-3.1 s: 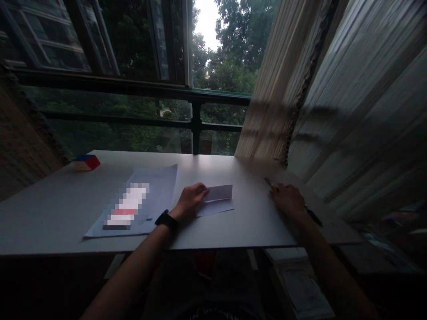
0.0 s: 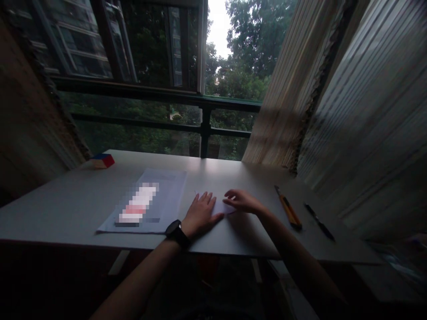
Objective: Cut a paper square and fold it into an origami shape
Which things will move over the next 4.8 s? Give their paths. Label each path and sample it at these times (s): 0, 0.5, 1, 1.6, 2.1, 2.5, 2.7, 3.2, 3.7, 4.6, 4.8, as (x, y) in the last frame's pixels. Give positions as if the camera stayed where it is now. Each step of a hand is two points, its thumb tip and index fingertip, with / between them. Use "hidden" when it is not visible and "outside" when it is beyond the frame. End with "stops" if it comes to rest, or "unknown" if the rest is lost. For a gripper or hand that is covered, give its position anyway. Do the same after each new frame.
folded white paper square: (222, 207) (219, 174) (215, 177) (212, 183) (222, 180) (219, 187) (219, 187) (218, 189) (225, 188) (223, 195) (219, 193)
left hand: (223, 215)/(217, 200) (212, 181)/(205, 177) (207, 179)/(208, 185) (213, 184)/(209, 191) (207, 180)/(204, 184) (204, 182)/(204, 183) (203, 181)/(202, 182) (201, 182)/(202, 181) (207, 189)/(209, 185) (221, 199)/(220, 195) (217, 191)/(215, 191)
right hand: (224, 201)/(224, 198) (230, 184)/(230, 185) (218, 194)/(223, 176) (219, 193)/(222, 177) (232, 185)/(232, 185) (235, 183)/(235, 182) (235, 187)/(235, 185) (239, 193)/(234, 183) (246, 191)/(240, 187) (240, 192)/(240, 193) (236, 189)/(235, 185)

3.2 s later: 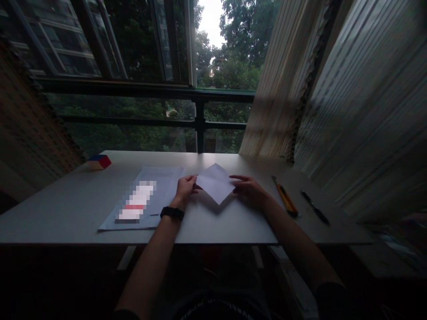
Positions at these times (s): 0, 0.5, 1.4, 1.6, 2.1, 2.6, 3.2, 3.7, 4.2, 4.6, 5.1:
folded white paper square: (216, 183) (223, 181) (221, 188) (217, 186) (213, 187) (214, 188) (215, 189) (218, 188) (223, 185) (224, 182) (224, 182)
left hand: (198, 177)/(200, 176) (204, 183)/(207, 179) (218, 192)/(218, 188) (214, 185)/(212, 185) (210, 181)/(205, 172) (212, 182)/(209, 184) (212, 182)/(208, 174) (212, 181)/(209, 174) (214, 183)/(211, 179) stops
right hand: (236, 185)/(231, 176) (243, 183)/(237, 180) (237, 184)/(238, 185) (233, 182)/(233, 177) (213, 184)/(214, 178) (216, 183)/(218, 177) (217, 183)/(223, 175) (218, 182)/(225, 174) (221, 179)/(229, 170) (220, 179)/(228, 168) (220, 181)/(225, 172)

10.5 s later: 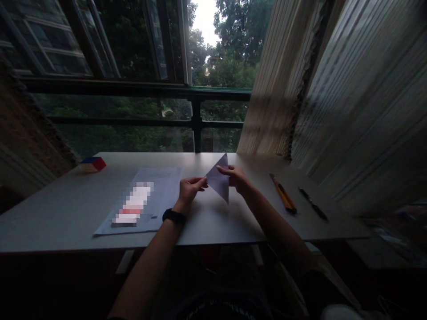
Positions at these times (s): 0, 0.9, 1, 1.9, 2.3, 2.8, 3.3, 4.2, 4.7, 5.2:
left hand: (208, 179)/(207, 181) (207, 178)/(206, 172) (208, 179)/(206, 172) (207, 179)/(206, 172) (207, 179)/(205, 172) (208, 179)/(207, 173) (209, 180)/(207, 174) (210, 182)/(209, 176) stops
right hand: (217, 169)/(218, 170) (215, 175)/(214, 175) (215, 175)/(214, 176) (214, 175)/(214, 176) (214, 175)/(214, 176) (214, 175)/(214, 176) (216, 174)/(216, 174) (224, 164)/(227, 166) (229, 161)/(230, 162) (230, 161)/(231, 163)

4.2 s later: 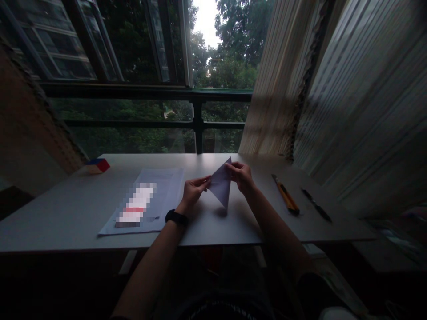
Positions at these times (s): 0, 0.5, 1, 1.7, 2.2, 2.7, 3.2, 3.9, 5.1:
right hand: (226, 164)/(228, 167) (231, 162)/(232, 162) (231, 161)/(233, 163) (231, 162)/(233, 164) (231, 163)/(234, 166) (233, 163)/(236, 166) (233, 164)/(236, 167) (227, 167)/(228, 171) (218, 175)/(221, 180)

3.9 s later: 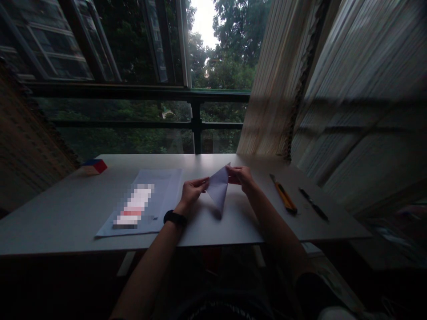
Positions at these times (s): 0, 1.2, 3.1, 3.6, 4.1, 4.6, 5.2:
folded white paper square: (218, 186) (214, 181) (206, 172) (204, 171) (203, 171) (199, 170) (196, 169)
right hand: (226, 167)/(227, 172) (216, 176)/(219, 180) (212, 180)/(213, 183) (210, 181)/(210, 185) (209, 181)/(210, 185) (208, 183)/(208, 188) (207, 185)/(208, 192)

